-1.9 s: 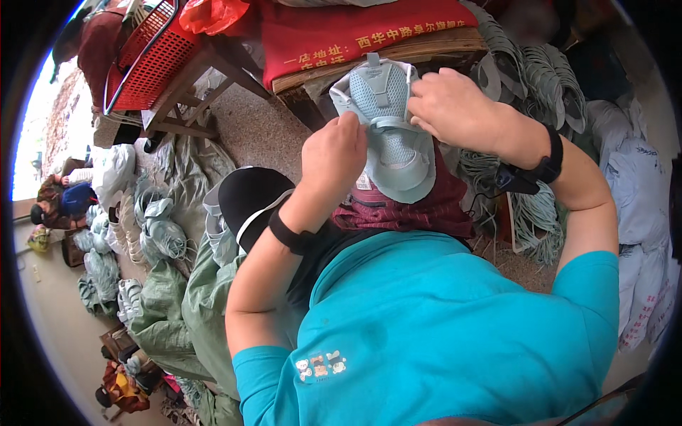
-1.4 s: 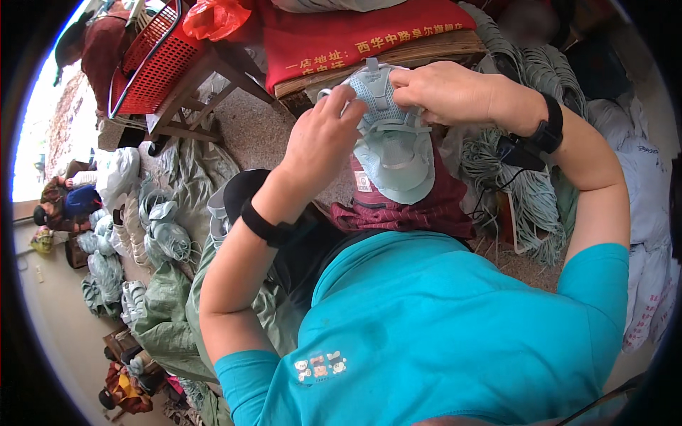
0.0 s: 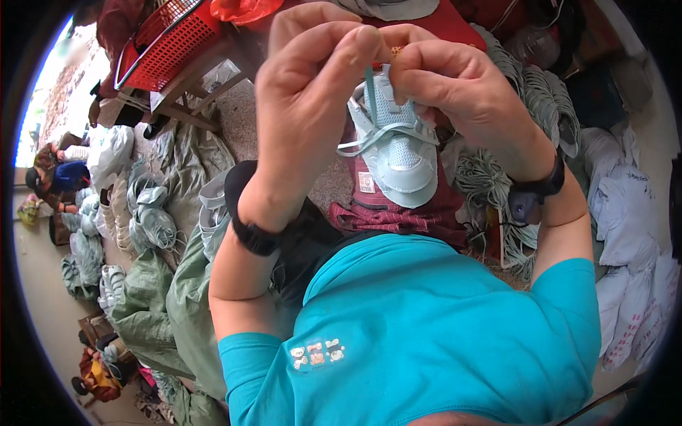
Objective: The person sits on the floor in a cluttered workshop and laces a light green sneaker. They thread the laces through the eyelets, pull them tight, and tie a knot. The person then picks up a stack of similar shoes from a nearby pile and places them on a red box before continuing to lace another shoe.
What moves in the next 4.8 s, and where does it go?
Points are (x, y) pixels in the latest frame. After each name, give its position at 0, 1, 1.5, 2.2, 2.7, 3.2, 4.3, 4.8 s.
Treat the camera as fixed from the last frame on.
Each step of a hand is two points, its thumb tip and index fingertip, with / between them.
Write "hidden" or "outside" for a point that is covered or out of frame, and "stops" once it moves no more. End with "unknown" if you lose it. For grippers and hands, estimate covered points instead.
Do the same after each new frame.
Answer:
light green shoelace: (386, 130) hidden hidden (400, 118) (390, 122) stops
left hand: (371, 42)/(380, 57) (370, 131)/(368, 126) (380, 111)/(379, 102) (218, 106)/(217, 116) (251, 106)/(264, 102) (351, 118)/(366, 127) (356, 124)/(362, 104) (365, 121)/(360, 120)

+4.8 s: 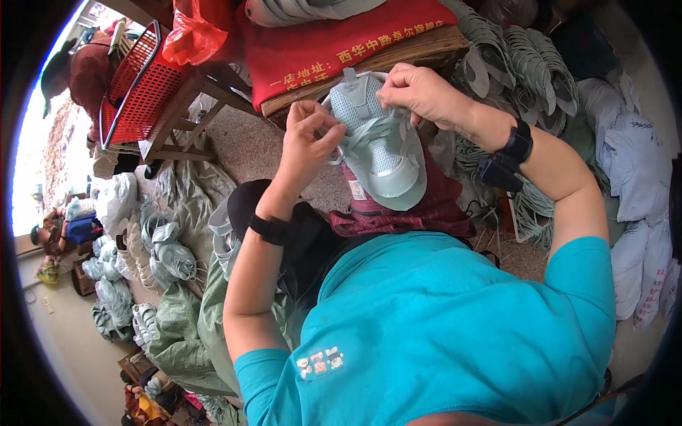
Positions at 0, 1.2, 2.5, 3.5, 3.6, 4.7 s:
left hand: (342, 130)/(337, 129) (352, 124)/(345, 118) (351, 122)/(344, 117) (351, 120)/(345, 118) (351, 119)/(345, 116) (354, 130)/(344, 119)
right hand: (379, 98)/(387, 105) (386, 101)/(385, 97) (370, 112)/(364, 95) (257, 22)/(253, 28) (278, 18)/(273, 23) (389, 90)/(394, 84)

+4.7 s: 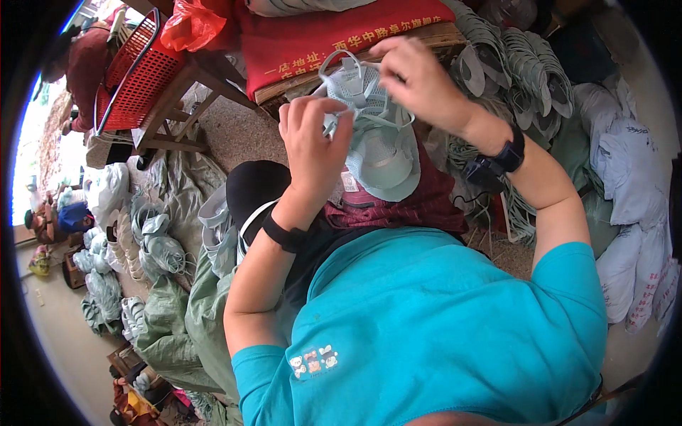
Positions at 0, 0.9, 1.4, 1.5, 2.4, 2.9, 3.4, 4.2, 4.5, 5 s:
left hand: (349, 118)/(339, 107) (333, 108)/(321, 94) (314, 95)/(308, 91) (299, 96)/(293, 93) (257, 118)/(256, 111) (260, 153)/(264, 145) (197, 118)/(202, 103) (235, 130)/(238, 123) (317, 117)/(323, 121) (328, 122)/(322, 127)
right hand: (386, 81)/(391, 75) (424, 82)/(429, 74) (396, 92)/(415, 104) (390, 97)/(409, 109) (376, 100)/(376, 92) (404, 89)/(404, 91) (440, 32)/(427, 33) (425, 80)/(422, 75) (402, 95)/(407, 97) (395, 98)/(388, 89)

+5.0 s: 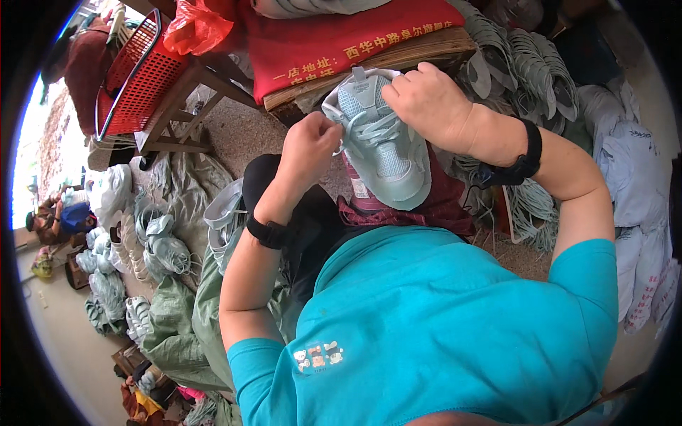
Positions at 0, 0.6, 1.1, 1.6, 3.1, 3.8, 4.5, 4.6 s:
light green sneaker upper: (382, 141) (383, 139) (381, 137) (372, 152) (382, 138) stops
light green shoelace: (373, 129) (374, 126) (373, 124) (356, 137) (375, 124) stops
left hand: (338, 129)/(331, 134) (332, 133)/(336, 111) (345, 116)/(335, 118) (329, 60)/(335, 64) (331, 125)/(336, 140) (330, 118)/(325, 111) (325, 97)/(331, 105) (310, 98)/(318, 104)
right hand: (405, 106)/(399, 97) (412, 95)/(406, 88) (387, 90)/(396, 95) (356, 122)/(355, 123) (413, 92)/(406, 78) (409, 93)/(400, 88) (376, 64)/(380, 68) (382, 63)/(389, 64)

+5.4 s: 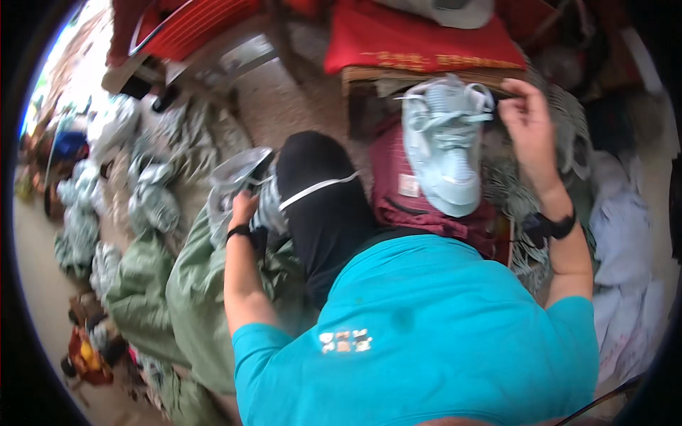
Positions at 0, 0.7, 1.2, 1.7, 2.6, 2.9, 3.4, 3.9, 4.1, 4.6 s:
light green sneaker upper: (445, 144) (451, 142) (528, 5) (472, 9) (478, 12) stops
light green shoelace: (448, 126) (445, 137) outside hidden hidden hidden hidden hidden hidden hidden
light green sneaker upper: (241, 168) (241, 168) (241, 168) (241, 168) (242, 168) (235, 164) (179, 113) (377, 91) (439, 121) (453, 154)
left hand: (259, 197)/(248, 191) (260, 206)/(254, 202) (280, 216)/(278, 215) (272, 220)/(272, 222) (238, 190)/(238, 184) (225, 173)/(223, 171) (248, 136)/(252, 113) (243, 125)/(245, 108) (345, 106)/(340, 83) (448, 139)/(442, 100)
right hand: (503, 105)/(506, 83) (497, 101)/(470, 106) (535, 32)/(531, 18) (454, 32)/(456, 21) (501, 105)/(496, 101) (471, 102)/(465, 97) (290, 162)/(261, 111) (428, 68)/(399, 68) (479, 106)/(466, 106) (459, 100)/(456, 85)

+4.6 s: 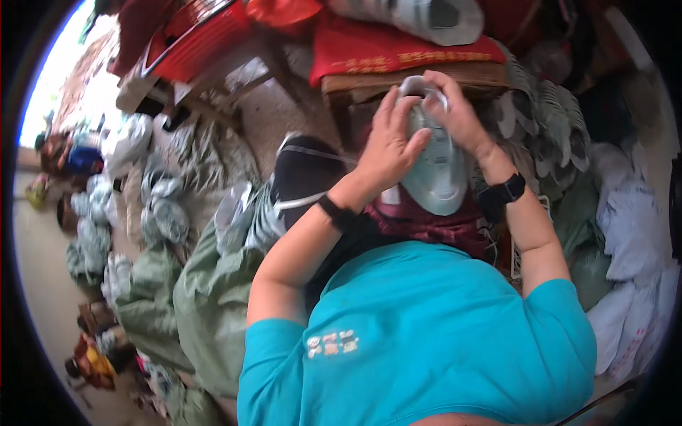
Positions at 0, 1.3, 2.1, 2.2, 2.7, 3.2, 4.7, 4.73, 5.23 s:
light green sneaker upper: (448, 18) (448, 18) (442, 15) (436, 21) (443, 30) (461, 37) (462, 22) (462, 22) (469, 37)
light green sneaker upper: (433, 151) (421, 142) stops
stack of nested sneaker uppers: (410, 14) (410, 14) (404, 8) (398, 12) (396, 30) (407, 37) (402, 30) (402, 30) (410, 30)
white fabric strip: (300, 201) outside hidden hidden hidden hidden hidden hidden hidden
left hand: (423, 137)/(413, 101) outside (308, 2)/outside (311, 3)/outside (348, 31)/(354, 29) (364, 40)/(367, 37) (447, 54)/(445, 41) (447, 52)/(445, 39) (343, 61)/(323, 36)
right hand: (433, 99)/(431, 86) (427, 73)/(432, 55) outside/(397, 1) outside/(405, 2) (420, 29)/(408, 17) (423, 32)/(413, 19) (452, 32)/(438, 30) (465, 29)/(450, 26) (421, 62)/(423, 48)

